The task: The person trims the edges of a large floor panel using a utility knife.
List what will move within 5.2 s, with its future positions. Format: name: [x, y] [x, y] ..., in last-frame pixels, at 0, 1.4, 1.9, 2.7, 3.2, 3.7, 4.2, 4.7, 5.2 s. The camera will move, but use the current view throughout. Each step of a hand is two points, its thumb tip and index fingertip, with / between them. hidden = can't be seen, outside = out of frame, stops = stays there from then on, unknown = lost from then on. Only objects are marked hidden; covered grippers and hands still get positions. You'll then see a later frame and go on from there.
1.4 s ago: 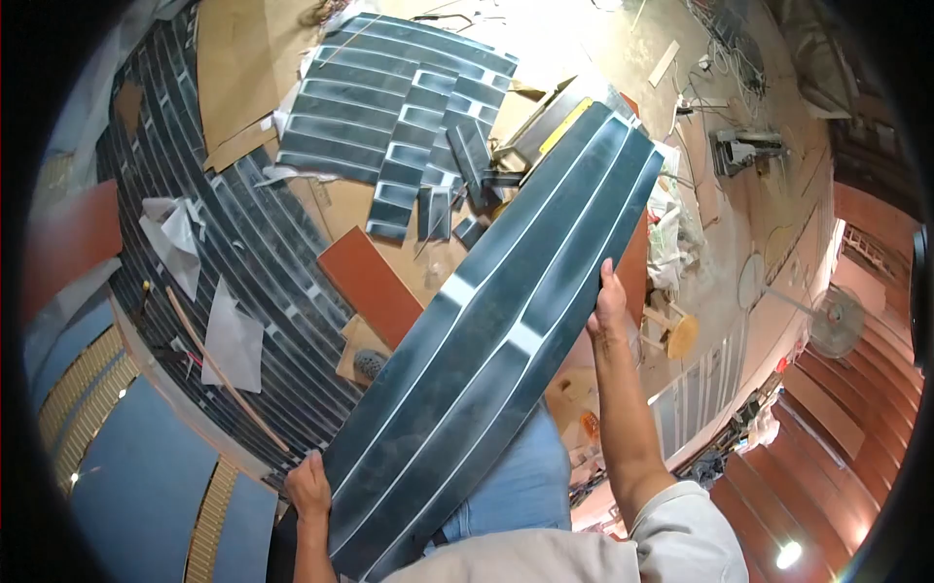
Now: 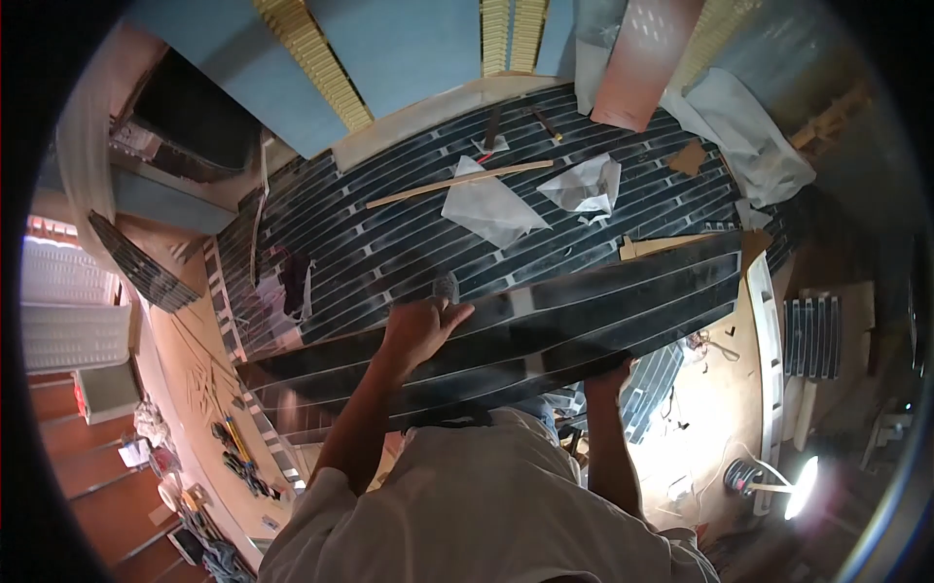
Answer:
long floor panel, dark striped face and reddish-brown back: [518, 335] [437, 136] [431, 120] [413, 154] [437, 163] [386, 148] [165, 302] [258, 380] [286, 359]
left hand: [465, 311]/[443, 318] [379, 122]/[369, 143] [369, 149]/[363, 168] [383, 158]/[381, 184] [401, 173]/[415, 201] [358, 176]/[384, 195] [200, 369]/[204, 371] [299, 439]/[303, 428] [351, 504]/[372, 503]
right hand: [635, 349]/[622, 330] [533, 130]/[514, 132] [490, 81]/[484, 94] [468, 103]/[462, 113] [451, 88]/[442, 97] [379, 104]/[379, 106] [181, 302]/[175, 307] [210, 315]/[197, 337] [275, 302]/[272, 319]

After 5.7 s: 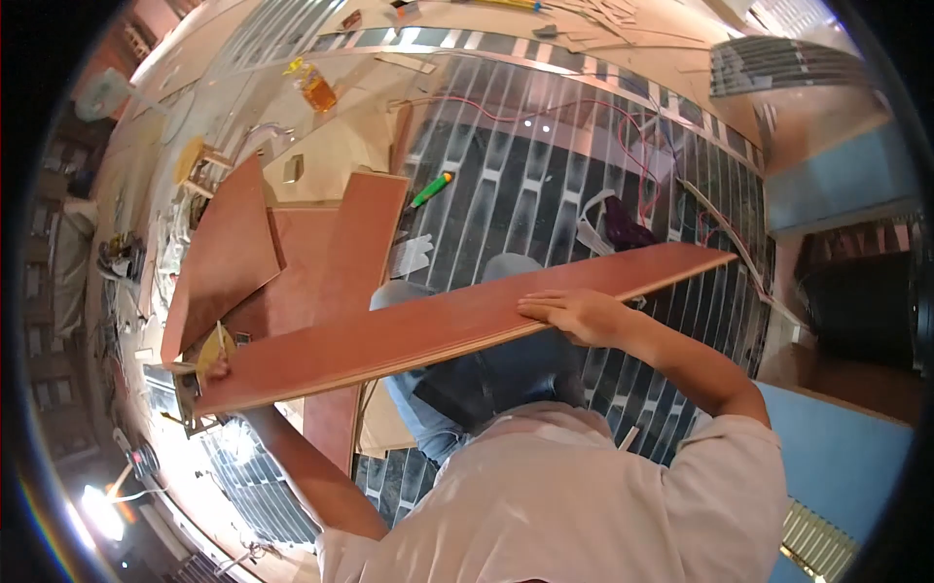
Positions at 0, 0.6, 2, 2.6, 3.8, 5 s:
long floor panel, dark striped face and reddish-brown back: [452, 325] [463, 327] [378, 361] [397, 341] [315, 404] [313, 416]
green utility knife: [430, 189] [430, 189] [607, 284] [654, 320] [445, 213] [227, 460]
left hand: [205, 381]/[223, 378] [210, 412]/[232, 418] [241, 413]/[258, 411] [235, 404]/[259, 389] [202, 393]/[213, 372] [201, 407]/[211, 387]
right hand: [562, 326]/[522, 309] [549, 338]/[523, 321] [610, 288]/[611, 272] [650, 290]/[644, 297] [464, 208]/[487, 204] [251, 427]/[253, 413]

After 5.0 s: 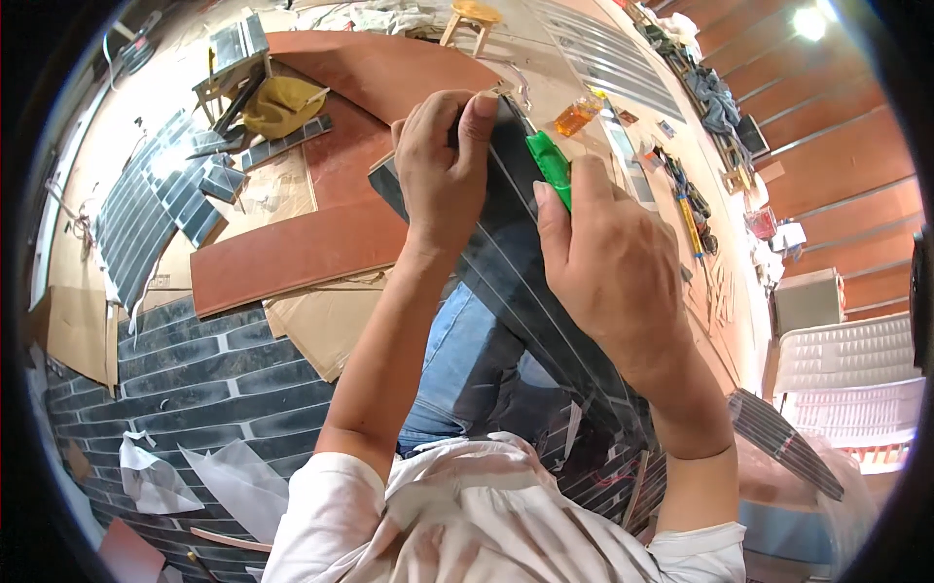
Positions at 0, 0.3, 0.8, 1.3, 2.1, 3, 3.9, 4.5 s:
long floor panel, dark striped face and reddish-brown back: [525, 262] [535, 252] [546, 262] [547, 259] [549, 242] [539, 250] stops
green utility knife: [555, 168] [574, 217] [661, 383] [670, 206] [624, 159] [614, 88] [596, 119] [613, 174]
right hand: [550, 195]/[582, 201] [574, 247]/[604, 245] [663, 393]/[672, 377] [669, 231]/[676, 176] [639, 164]/[624, 125] [615, 101]/[618, 91] [594, 129]/[597, 119] [618, 186]/[621, 178]

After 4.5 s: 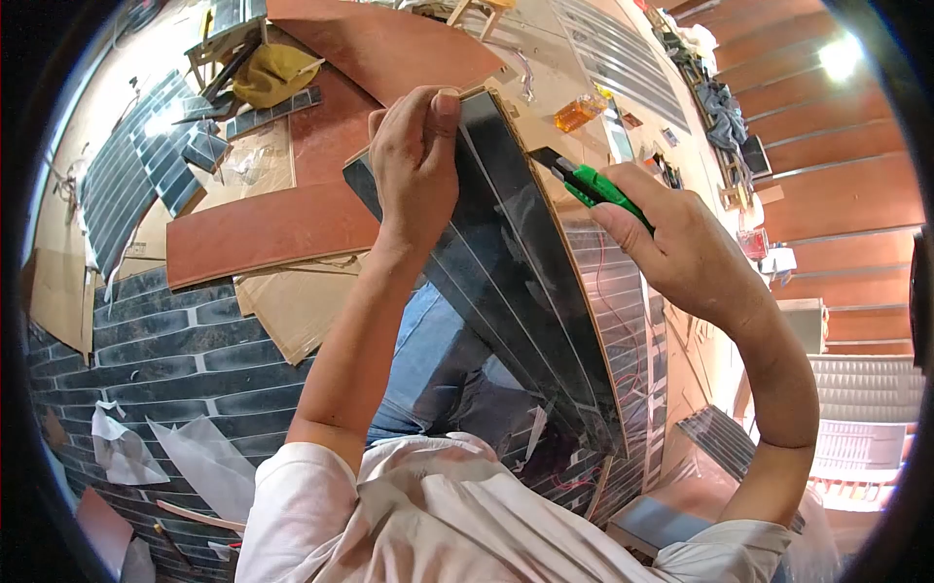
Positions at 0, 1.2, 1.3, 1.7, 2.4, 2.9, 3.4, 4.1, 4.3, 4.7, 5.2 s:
green utility knife: [601, 192] [586, 196] [586, 199] [599, 206] [621, 206] [597, 189] [619, 173] [606, 174] [600, 169] [622, 189] [599, 163]
left hand: [454, 93]/[453, 104] [463, 92]/[460, 102] [465, 91]/[461, 102] [472, 88]/[465, 93] [467, 89]/[464, 100] [469, 91]/[464, 103] [468, 93]/[466, 104] [464, 91]/[462, 101] stops
right hand: [605, 209]/[611, 197] [566, 160]/[566, 178] [567, 161]/[565, 184] [573, 161]/[594, 207] [606, 154]/[600, 194] [569, 132]/[581, 184] [564, 116]/[600, 177] [573, 112]/[597, 176] [555, 108]/[589, 167] [577, 142]/[626, 202] [551, 98]/[587, 159]

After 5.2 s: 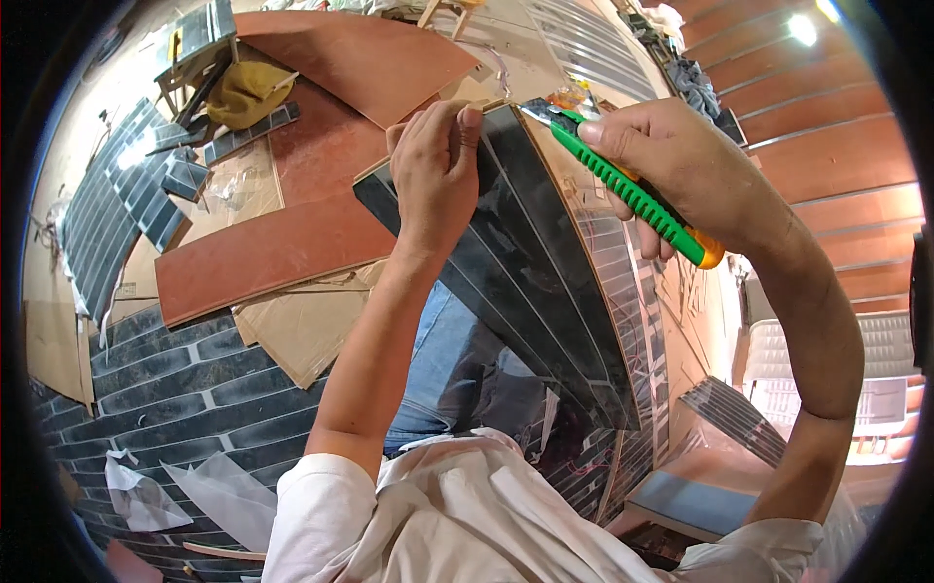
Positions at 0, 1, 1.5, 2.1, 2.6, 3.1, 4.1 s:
long floor panel, dark striped face and reddish-brown back: [525, 270] [521, 272] [526, 277] [472, 301] [451, 323] [490, 365] [487, 294]
green utility knife: [628, 187] [677, 209] [659, 253] [554, 328] [576, 442] [549, 448] [566, 363]
left hand: [476, 107]/[470, 116] [471, 110]/[469, 110] [487, 118]/[467, 135] [332, 170]/[377, 212] [313, 211]/[335, 188] [344, 228]/[327, 230] [326, 307]/[313, 305]
right hand: [583, 126]/[614, 181] [649, 158]/[668, 214] [629, 211]/[648, 243] [542, 351]/[548, 327] [566, 439]/[565, 441] [563, 435]/[553, 433] [568, 352]/[558, 354]

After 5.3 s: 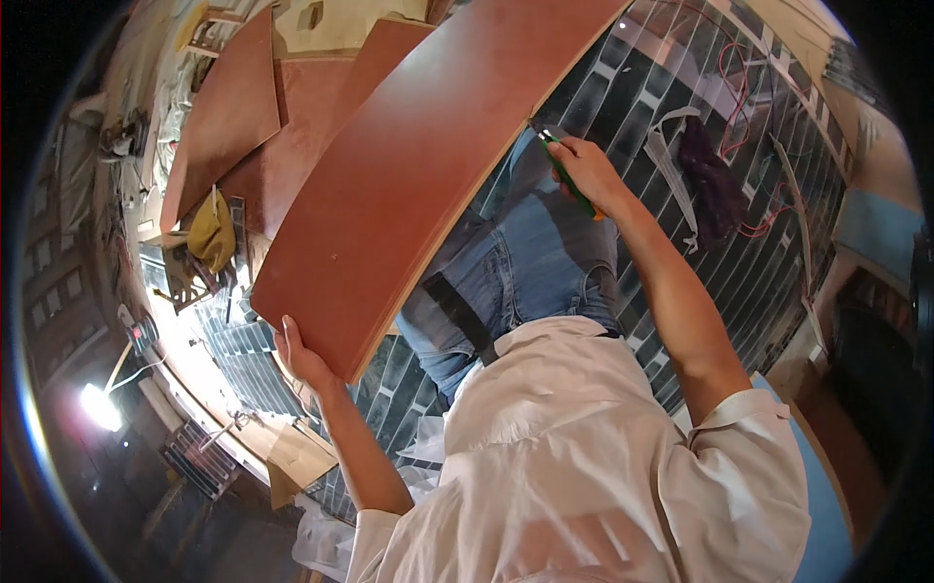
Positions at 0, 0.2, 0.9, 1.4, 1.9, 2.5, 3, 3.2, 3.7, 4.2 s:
long floor panel, dark striped face and reddish-brown back: [423, 153] [423, 155] [399, 182] [365, 238] stops
green utility knife: [569, 172] [566, 176] [516, 224] [405, 366] [400, 366] [398, 362] [424, 324] [405, 360] [400, 370] [398, 366]
left hand: [285, 318]/[288, 308] [284, 316]/[287, 307] [282, 309]/[287, 296] [288, 312]/[298, 298] stops
right hand: [551, 143]/[552, 162] [549, 148]/[551, 168] [501, 237]/[513, 225] [413, 376]/[416, 360] [409, 374]/[407, 358] [407, 370]/[402, 353] [427, 339]/[432, 325] [411, 366]/[415, 352] [404, 383]/[411, 366] [405, 377]/[407, 362]

